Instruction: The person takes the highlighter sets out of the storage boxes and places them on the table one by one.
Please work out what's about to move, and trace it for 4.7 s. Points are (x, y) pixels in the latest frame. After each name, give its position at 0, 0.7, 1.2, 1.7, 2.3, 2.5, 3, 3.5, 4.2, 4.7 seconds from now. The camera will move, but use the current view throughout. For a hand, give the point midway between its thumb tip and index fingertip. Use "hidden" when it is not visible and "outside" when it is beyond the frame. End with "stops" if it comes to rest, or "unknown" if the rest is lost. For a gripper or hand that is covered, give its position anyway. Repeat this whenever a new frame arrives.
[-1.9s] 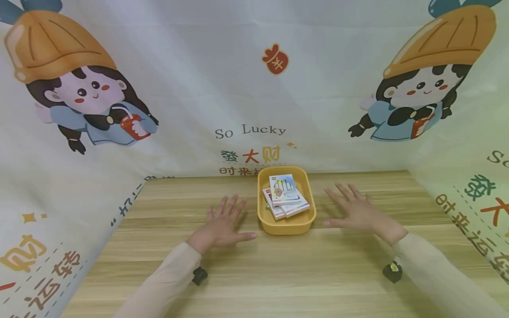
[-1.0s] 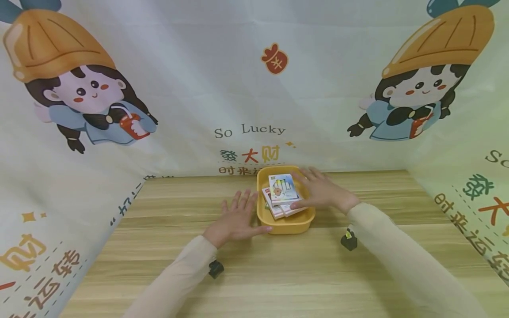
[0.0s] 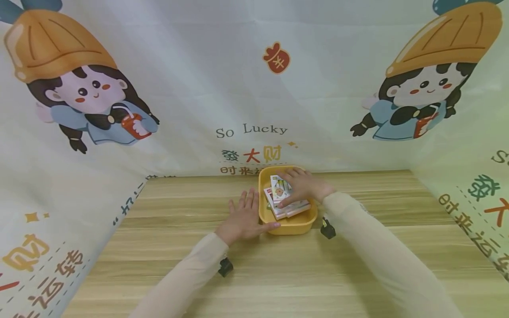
pastel highlighter box with cartoon bear: (285, 188) (285, 188) (285, 188) (285, 189) (285, 189) (285, 189) (286, 189) (287, 183) (294, 183) (299, 184)

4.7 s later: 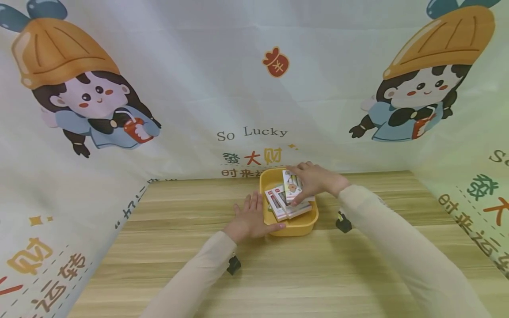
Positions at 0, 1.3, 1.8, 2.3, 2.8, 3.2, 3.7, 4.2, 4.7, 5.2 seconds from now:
pastel highlighter box with cartoon bear: (299, 185) (316, 189) (323, 192) (327, 197) (325, 203) (325, 207) (324, 211) (323, 220) (323, 227) (320, 237)
right hand: (280, 183) (296, 185) (302, 189) (305, 193) (305, 199) (303, 202) (303, 207) (302, 215) (301, 222) (299, 232)

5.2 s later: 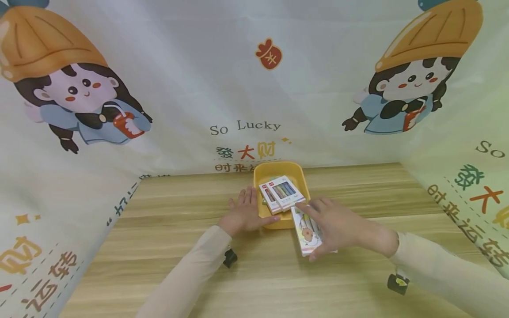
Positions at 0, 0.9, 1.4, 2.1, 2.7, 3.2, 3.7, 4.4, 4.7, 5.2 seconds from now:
pastel highlighter box with cartoon bear: (314, 230) (313, 246) (312, 253) (311, 263) (311, 268) (310, 271) stops
right hand: (293, 225) (292, 240) (292, 248) (291, 258) (291, 263) (289, 265) stops

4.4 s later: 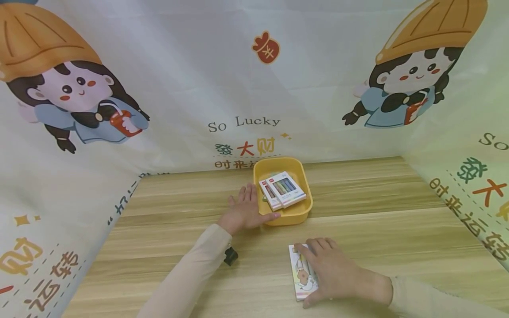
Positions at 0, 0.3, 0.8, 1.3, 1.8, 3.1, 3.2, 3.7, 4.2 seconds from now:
right hand: (288, 265) (289, 266) (289, 264) (291, 240) (290, 227) (278, 196) (277, 194) (276, 190) (275, 189)

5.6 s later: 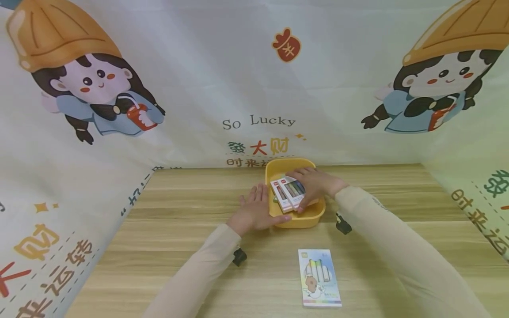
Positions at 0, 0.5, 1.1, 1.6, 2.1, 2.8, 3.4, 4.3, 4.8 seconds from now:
white highlighter box with red logo: (298, 191) (298, 192) (298, 192) (298, 192) (298, 192) (298, 189) (300, 185) (306, 180) (312, 183)

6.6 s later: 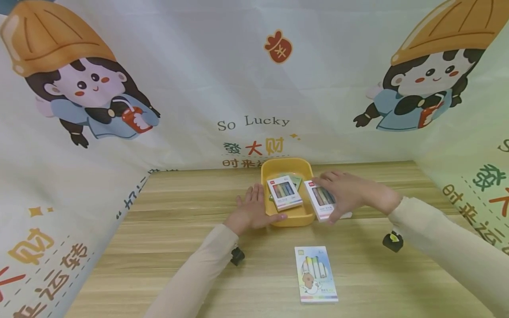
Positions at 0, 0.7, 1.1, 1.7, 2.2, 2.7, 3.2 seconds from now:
white highlighter box with red logo: (328, 198) (333, 204) (339, 210) (343, 216) (348, 223) (352, 228) (355, 237)
right hand: (308, 197) (313, 201) (319, 208) (322, 213) (327, 219) (331, 224) (333, 232)

